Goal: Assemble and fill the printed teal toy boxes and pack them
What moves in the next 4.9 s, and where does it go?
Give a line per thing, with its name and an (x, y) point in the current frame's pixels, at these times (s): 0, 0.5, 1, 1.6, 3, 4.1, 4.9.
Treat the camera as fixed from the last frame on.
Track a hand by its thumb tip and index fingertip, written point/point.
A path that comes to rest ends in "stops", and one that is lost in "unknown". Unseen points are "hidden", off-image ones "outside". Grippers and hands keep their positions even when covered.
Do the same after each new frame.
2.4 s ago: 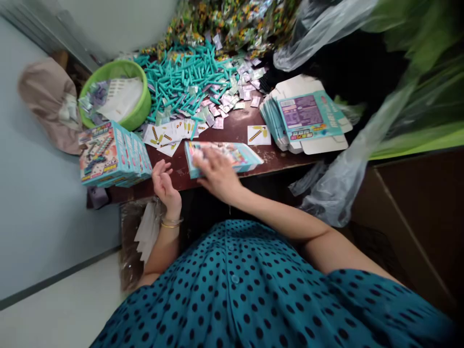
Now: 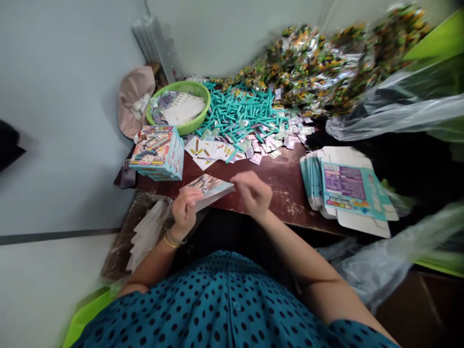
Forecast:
printed teal toy box: (208, 189) (205, 196) (200, 179) (210, 174) (211, 173) (211, 173) (215, 175)
clear bag of colorful pieces: hidden hidden hidden hidden hidden (263, 192) (237, 192)
left hand: (195, 202)/(205, 197) (183, 201)/(196, 194) (181, 194)/(192, 185) (237, 194)/(241, 187) (251, 163)/(252, 163) (266, 191)/(265, 191) (225, 192)/(227, 178)
right hand: (234, 180)/(225, 175) (196, 156)/(194, 148) (231, 136)/(232, 125) (264, 134)/(265, 136) (256, 150)/(250, 152) (270, 201)/(271, 190) (238, 189)/(237, 177)

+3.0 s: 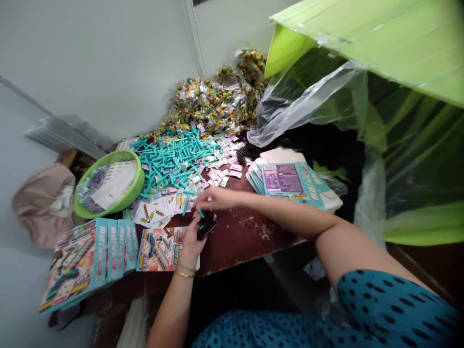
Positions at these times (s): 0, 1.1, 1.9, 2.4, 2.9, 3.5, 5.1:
printed teal toy box: (164, 248) (164, 248) (166, 261) (193, 261) (186, 271) (204, 263) (200, 276)
clear bag of colorful pieces: hidden (226, 245) (198, 264) (200, 262) (193, 278) hidden hidden
teal plastic stick: (202, 214) hidden hidden (212, 241) hidden hidden hidden
left hand: (202, 214)/(204, 212) (227, 242)/(228, 239) (178, 286)/(179, 257) (190, 285)/(194, 257) (157, 274)/(173, 253) (181, 255)/(182, 241) (184, 280)/(187, 267)
right hand: (198, 202)/(196, 203) (235, 257)/(232, 238) (196, 263)/(192, 244) (207, 253)/(204, 225) (204, 264)/(197, 252) (225, 240)/(208, 229) (219, 261)/(207, 251)

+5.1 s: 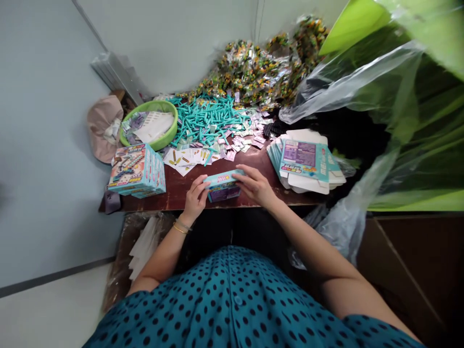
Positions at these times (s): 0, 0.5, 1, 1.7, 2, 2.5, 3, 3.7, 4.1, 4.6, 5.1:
printed teal toy box: (223, 186) (225, 186) (123, 165) (123, 161) stops
printed teal toy box: (304, 159) (304, 159) (304, 159) (300, 159) (229, 198) (231, 203) (228, 225) (231, 226) (234, 226) (235, 227) (226, 207)
left hand: (208, 190)/(211, 184) (209, 202)/(205, 192) (139, 171)/(130, 167) (236, 212)/(239, 205) (221, 198)/(221, 193) (224, 196)/(202, 179) (215, 195)/(214, 192) (220, 194)/(225, 189) (219, 199)/(225, 191) (218, 200)/(222, 204) (203, 186)/(204, 182)
right hand: (236, 184)/(229, 176) (251, 199)/(264, 178) unknown

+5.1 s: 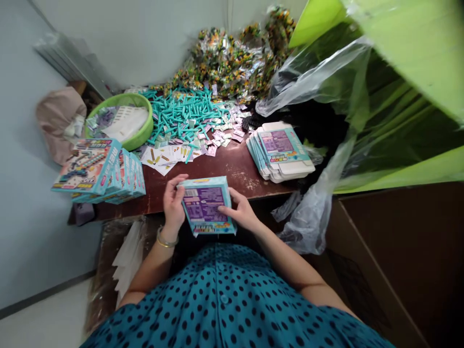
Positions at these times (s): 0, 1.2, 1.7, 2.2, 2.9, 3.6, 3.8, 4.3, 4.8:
printed teal toy box: (207, 206) (181, 187) (178, 195) (187, 185) (196, 176) (196, 179) stops
left hand: (182, 187)/(183, 183) (165, 193)/(173, 187) (161, 203)/(169, 196) unknown
right hand: (221, 203)/(217, 185) (230, 202)/(226, 199) (192, 204)/(183, 198) (208, 158)/(210, 149) (215, 154)/(212, 151) (209, 126)/(207, 126) (214, 126)/(211, 126) (222, 117)/(219, 117) (218, 100)/(221, 102)

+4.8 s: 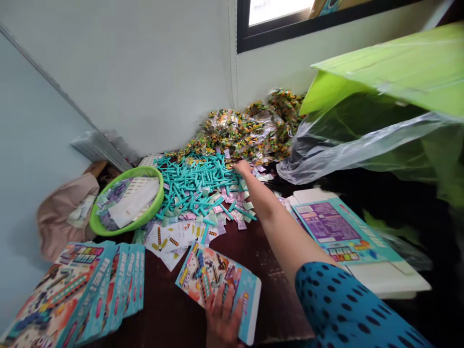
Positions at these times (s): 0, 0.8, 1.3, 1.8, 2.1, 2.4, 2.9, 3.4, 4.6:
printed teal toy box: (218, 287) (216, 288) outside outside (196, 333) (187, 344) outside outside outside
clear bag of colorful pieces: hidden (273, 255) (275, 276) (277, 276) (273, 282) stops
right hand: (233, 164)/(236, 166) (265, 264)/(262, 246) (265, 293)/(263, 266) (265, 293)/(263, 268) (248, 253)/(243, 241) (250, 220)/(244, 217) (225, 236)/(219, 231) (177, 257)/(176, 254) (185, 263)/(188, 261)

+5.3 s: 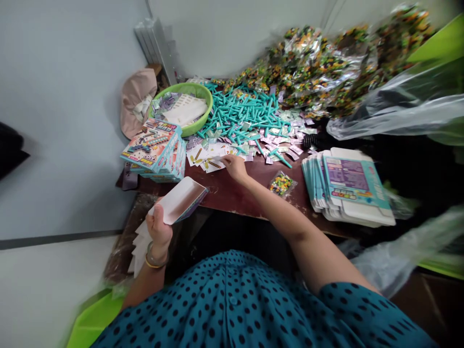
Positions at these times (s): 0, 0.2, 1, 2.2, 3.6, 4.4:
printed teal toy box: (181, 200) (187, 197) (220, 207) (225, 210) (216, 187) (223, 190)
clear bag of colorful pieces: (282, 184) (282, 184) (282, 184) (282, 184) (280, 193) (237, 201)
white instruction card: (216, 159) (224, 157) (274, 193) hidden hidden hidden
left hand: (157, 204)/(166, 200) (162, 200)/(172, 195) (202, 209)/(212, 205) (208, 213)/(219, 208) (203, 193)/(208, 187) (211, 196)/(216, 191)
right hand: (221, 160)/(220, 163) (229, 153)/(233, 160) (281, 196)/(279, 195) (281, 207)/(276, 202) (260, 214)/(266, 199) (250, 220)/(234, 212)

